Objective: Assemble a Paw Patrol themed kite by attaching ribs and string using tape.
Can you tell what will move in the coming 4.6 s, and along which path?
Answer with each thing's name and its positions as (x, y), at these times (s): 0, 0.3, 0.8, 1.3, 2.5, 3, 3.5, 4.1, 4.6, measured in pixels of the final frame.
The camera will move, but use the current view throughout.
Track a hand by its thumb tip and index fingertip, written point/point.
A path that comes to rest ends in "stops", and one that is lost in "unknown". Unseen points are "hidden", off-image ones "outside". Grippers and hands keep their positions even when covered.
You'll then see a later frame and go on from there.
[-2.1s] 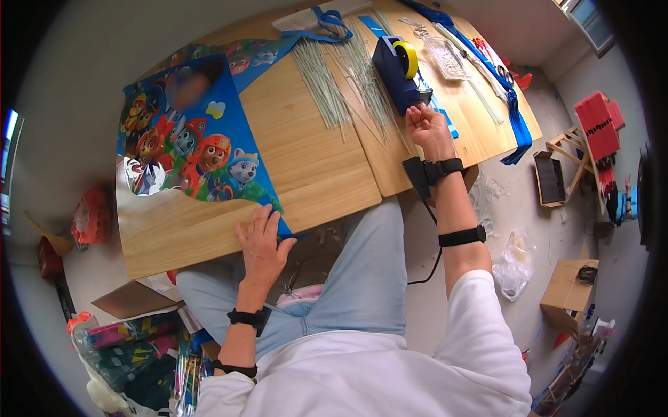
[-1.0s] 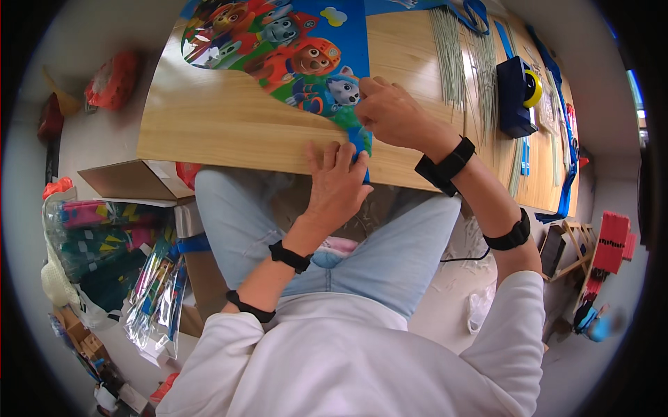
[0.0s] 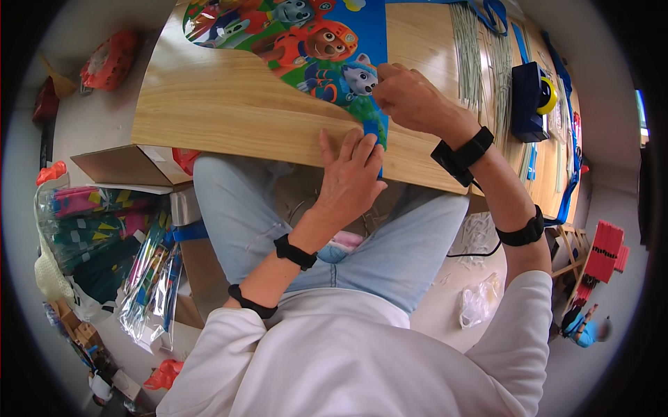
blue ribbon tail: (377, 156) (372, 131) (375, 130) (374, 130) (375, 132) (375, 130) (370, 130) (373, 127) (368, 150)
left hand: (380, 187)/(381, 151) (380, 187)/(381, 151) (380, 185)/(381, 152) (379, 183)/(382, 152) (379, 184)/(380, 158) (379, 185)/(381, 157) (375, 186)/(380, 148) (374, 186)/(380, 150) (365, 115)/(367, 106)
right hand: (387, 104)/(390, 105) (383, 104)/(384, 106) (375, 112)/(371, 109) (374, 109)/(372, 109) (375, 121)/(389, 114) (373, 107)/(390, 104) (368, 120)/(384, 118) (376, 119)/(389, 118) (375, 130)/(384, 127)

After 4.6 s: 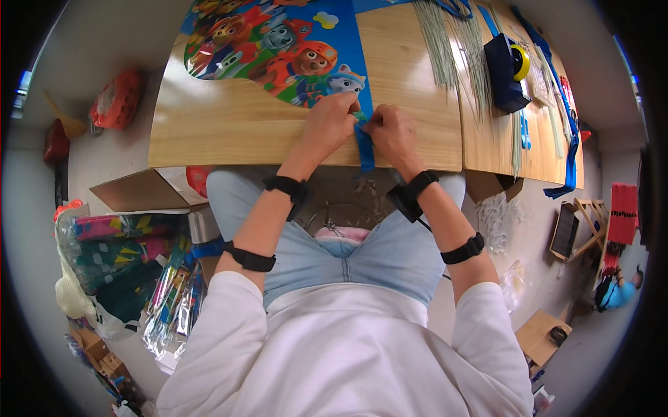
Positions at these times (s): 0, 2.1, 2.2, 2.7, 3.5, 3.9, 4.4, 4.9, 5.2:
Paw Patrol kite sheet: (273, 44) (334, 69) (328, 71) (306, 43) (366, 65) (370, 64) (367, 62) (362, 60) (358, 55)
blue ribbon tail: (364, 149) (421, 91) (408, 83) (199, 11) (419, 57) stops
blue ribbon tail: hidden hidden hidden hidden outside outside outside outside (392, 25)
left hand: (352, 115)/(353, 107) (324, 121)/(318, 91) (297, 123)/(289, 93) (364, 119)/(362, 95) (362, 141)/(360, 103) (361, 144)/(358, 106) (360, 143)/(356, 105) (363, 134)/(361, 94) (386, 115)/(361, 59)
right hand: (366, 128)/(374, 125) (434, 0)/(438, 8) outside (241, 22)/(240, 15) (451, 21)/(450, 15) outside outside outside (431, 30)/(409, 14)

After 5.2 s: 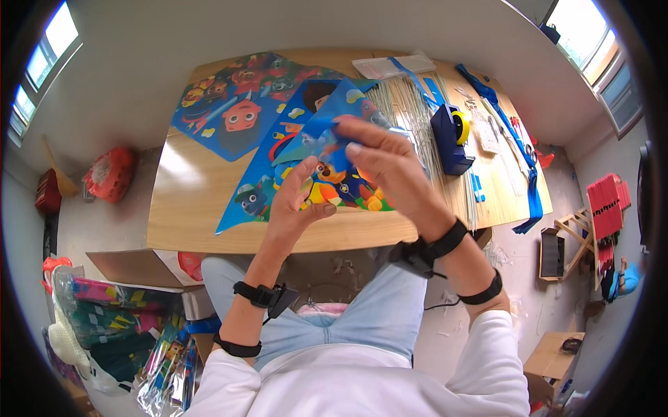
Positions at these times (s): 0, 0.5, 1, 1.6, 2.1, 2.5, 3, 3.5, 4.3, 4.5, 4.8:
Paw Patrol kite sheet: (308, 151) (308, 151) (308, 151) (308, 151) (308, 151) (308, 151) (308, 151) (308, 151) (308, 151) (308, 151) (328, 155)
blue ribbon tail: (329, 141) (287, 270) (290, 282) (373, 117) (391, 76) (389, 80) stops
blue ribbon tail: (409, 75) (409, 75) (409, 75) (409, 75) (409, 75) (409, 75) (437, 55) (300, 196) (269, 286) stops
left hand: (335, 209)/(315, 164) (297, 263)/(298, 249) (304, 303)/(307, 293) (288, 293)/(287, 291) (294, 285)/(295, 282) (293, 303)/(296, 302) (301, 299)/(305, 287) (309, 236)/(275, 185) (245, 260)/(235, 253) (244, 262)/(238, 256) (247, 273)/(240, 268)
right hand: (355, 142)/(342, 127) (333, 243)/(320, 207) (319, 258)/(310, 226) (383, 106)/(386, 88) (400, 82)/(402, 89) (408, 82)/(411, 84) (446, 16)/(457, 10) (316, 210)/(305, 184) (292, 304)/(298, 300) (289, 254)/(287, 229) (306, 239)/(305, 205)

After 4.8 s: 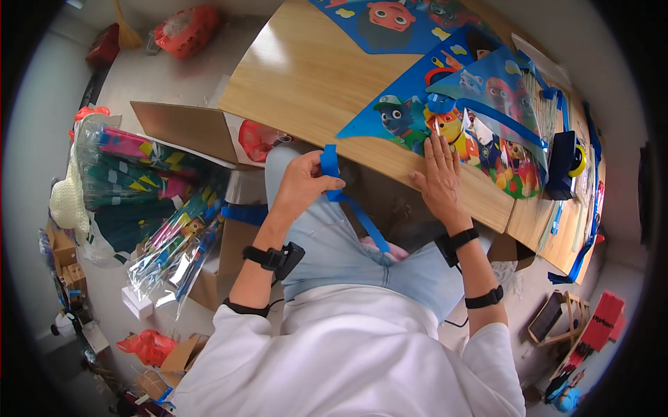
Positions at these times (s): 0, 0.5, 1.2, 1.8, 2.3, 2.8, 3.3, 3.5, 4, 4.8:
Paw Patrol kite sheet: (464, 104) (466, 111) (466, 111) (466, 111) (466, 111) (466, 111) (470, 115) stops
blue ribbon tail: (357, 212) (364, 177) (364, 172) (376, 168) (358, 212) (362, 177) (332, 190) (327, 192) (319, 219) (352, 212)
blue ribbon tail: hidden hidden (552, 38) (546, 116) (545, 115) (555, 113) stops
left hand: (341, 181)/(335, 172) (379, 178)/(371, 167) (320, 206)/(313, 199) (335, 264)/(334, 254) (310, 292)/(310, 280) (342, 202)/(338, 187) (361, 150)/(361, 130) (358, 152)/(355, 133) (351, 151)/(349, 143) (352, 175)/(365, 147)
right hand: (412, 173)/(428, 139) (362, 191)/(361, 183) unknown

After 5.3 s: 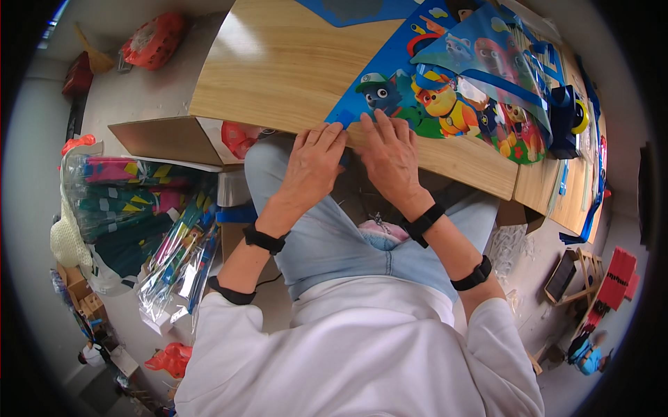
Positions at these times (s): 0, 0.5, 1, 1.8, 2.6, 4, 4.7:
Paw Patrol kite sheet: (459, 83) (458, 84) (459, 84) (455, 81) (462, 75) (468, 75) (459, 69)
left hand: (339, 168)/(344, 134) (339, 167)/(346, 134) (339, 165)/(347, 132) (337, 162)/(344, 129) (329, 166)/(336, 129) (324, 164)/(331, 126) (324, 165)/(330, 128)
right hand: (362, 151)/(368, 119) (356, 156)/(362, 121) (355, 156)/(353, 120) (356, 156)/(350, 122) (575, 143)/(573, 144) (564, 154)/(559, 153) (557, 147)/(555, 146)

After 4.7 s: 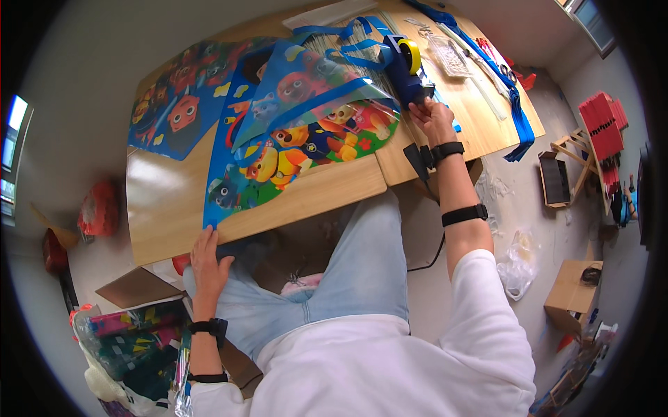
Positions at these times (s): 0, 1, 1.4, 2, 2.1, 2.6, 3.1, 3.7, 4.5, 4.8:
Paw Patrol kite sheet: (284, 120) (261, 133) (258, 138) (263, 137) (270, 133) (261, 138) (266, 138) (280, 127) (199, 93) (215, 88)
blue ribbon tail: (322, 98) (322, 98) (322, 98) (322, 98) (322, 98) (322, 98) (322, 98) (327, 113) (353, 78) (427, 39)
blue ribbon tail: (211, 224) (230, 217) (230, 218) (231, 217) (231, 217) (228, 218) (228, 222) (193, 214) (160, 205) (169, 207)
left hand: (229, 260)/(216, 233) (243, 249)/(226, 229) stops
right hand: (427, 98)/(426, 98) (222, 204)/(225, 201) (227, 205)/(228, 205) (229, 203)/(230, 199) (228, 202)/(230, 197) (223, 209)/(228, 197) (231, 184)/(237, 174) (368, 101)/(372, 97) (446, 71)/(443, 75) (518, 36)/(512, 37)

